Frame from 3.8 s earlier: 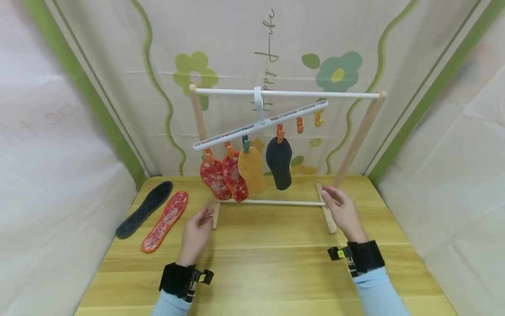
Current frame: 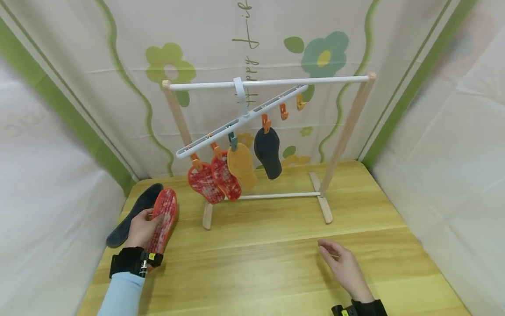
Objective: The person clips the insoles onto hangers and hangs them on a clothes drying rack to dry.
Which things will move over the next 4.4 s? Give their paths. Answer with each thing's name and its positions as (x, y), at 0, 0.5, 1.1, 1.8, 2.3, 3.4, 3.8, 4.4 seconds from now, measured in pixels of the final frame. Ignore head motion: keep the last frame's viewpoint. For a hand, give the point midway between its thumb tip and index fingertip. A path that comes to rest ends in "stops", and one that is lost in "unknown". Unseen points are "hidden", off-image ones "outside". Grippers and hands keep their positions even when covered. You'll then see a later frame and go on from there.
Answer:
red patterned insole: (163, 227) (166, 228) (184, 232) (207, 236) (222, 233) (245, 235) (249, 230) (263, 205)
left hand: (156, 214) (158, 216) (175, 224) (200, 231) (217, 229) (242, 230) (245, 224) (259, 196)
right hand: (321, 246) (317, 241) (319, 234) (323, 204) (317, 156) (277, 107) (277, 113) (274, 123)

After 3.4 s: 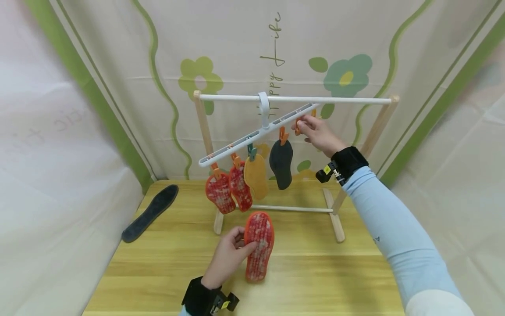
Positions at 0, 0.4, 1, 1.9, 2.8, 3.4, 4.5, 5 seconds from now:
red patterned insole: (259, 246) (263, 240) (278, 215) (288, 196) (292, 190) (294, 187) (298, 184) (300, 178)
left hand: (255, 240) (259, 234) (274, 207) (286, 188) (290, 182) (292, 177) (294, 187) (289, 190)
right hand: (296, 121) (296, 127) (293, 137) stops

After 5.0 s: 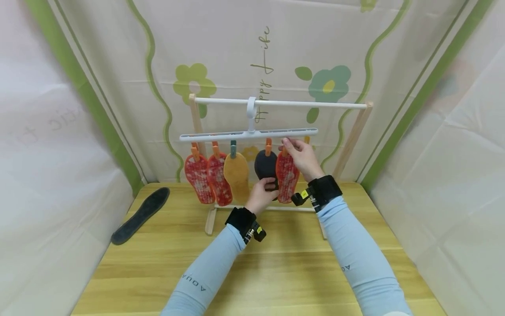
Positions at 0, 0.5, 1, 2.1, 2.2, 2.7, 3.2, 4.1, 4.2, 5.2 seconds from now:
black and gray felt insole: (141, 215) (141, 215) (141, 215) (141, 215) (141, 215) (141, 215) (141, 215) (141, 215) (141, 215) (166, 167)
left hand: (277, 186) (275, 201) (261, 215) (211, 229) (205, 229) (174, 227) (159, 229) (151, 187) (152, 184) (167, 172)
right hand: (284, 139) (290, 144) (294, 146) (327, 198) (328, 205) (324, 236) (316, 260) (302, 284) (301, 285) (292, 291)

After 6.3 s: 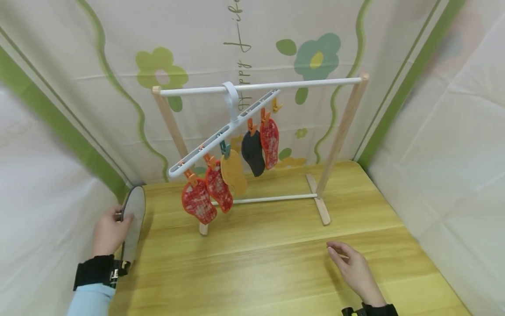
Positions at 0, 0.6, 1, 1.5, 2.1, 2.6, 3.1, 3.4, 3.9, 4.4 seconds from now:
black and gray felt insole: (133, 226) hidden hidden (187, 263) (233, 237) (243, 226) (250, 216) (253, 210) (255, 207) (258, 208)
left hand: (125, 216) (124, 234) (141, 244) (186, 239) (222, 223) (232, 213) (239, 202) (243, 197) (246, 196) (252, 198)
right hand: (330, 247) (328, 242) (325, 232) (323, 225) (321, 221) (320, 217) (317, 191) (312, 164) (297, 113) (280, 101)

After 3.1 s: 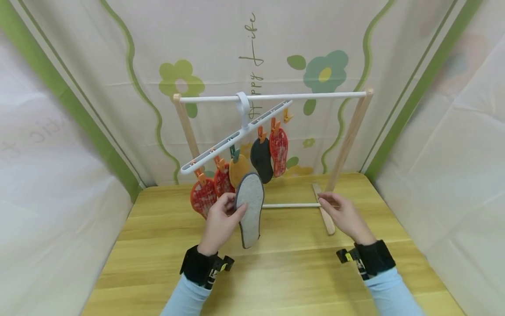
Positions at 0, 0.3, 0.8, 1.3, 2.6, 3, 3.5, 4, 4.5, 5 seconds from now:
black and gray felt insole: (250, 210) (254, 205) (257, 204) (262, 207) (269, 207) (273, 208) (281, 207) (296, 203) (304, 198) (303, 195)
left hand: (244, 203) (247, 199) (251, 198) (256, 201) (265, 200) (269, 200) (276, 198) (291, 193) (299, 186) (299, 184)
right hand: (321, 199) (317, 172) (304, 122) (289, 111) (293, 120) (297, 125) (303, 132) (306, 137) stops

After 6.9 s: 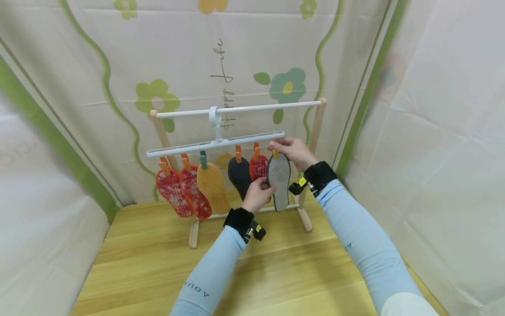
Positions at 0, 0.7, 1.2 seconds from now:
black and gray felt insole: (279, 181) (276, 175) (273, 171)
left hand: (274, 183) (267, 188) (254, 195)

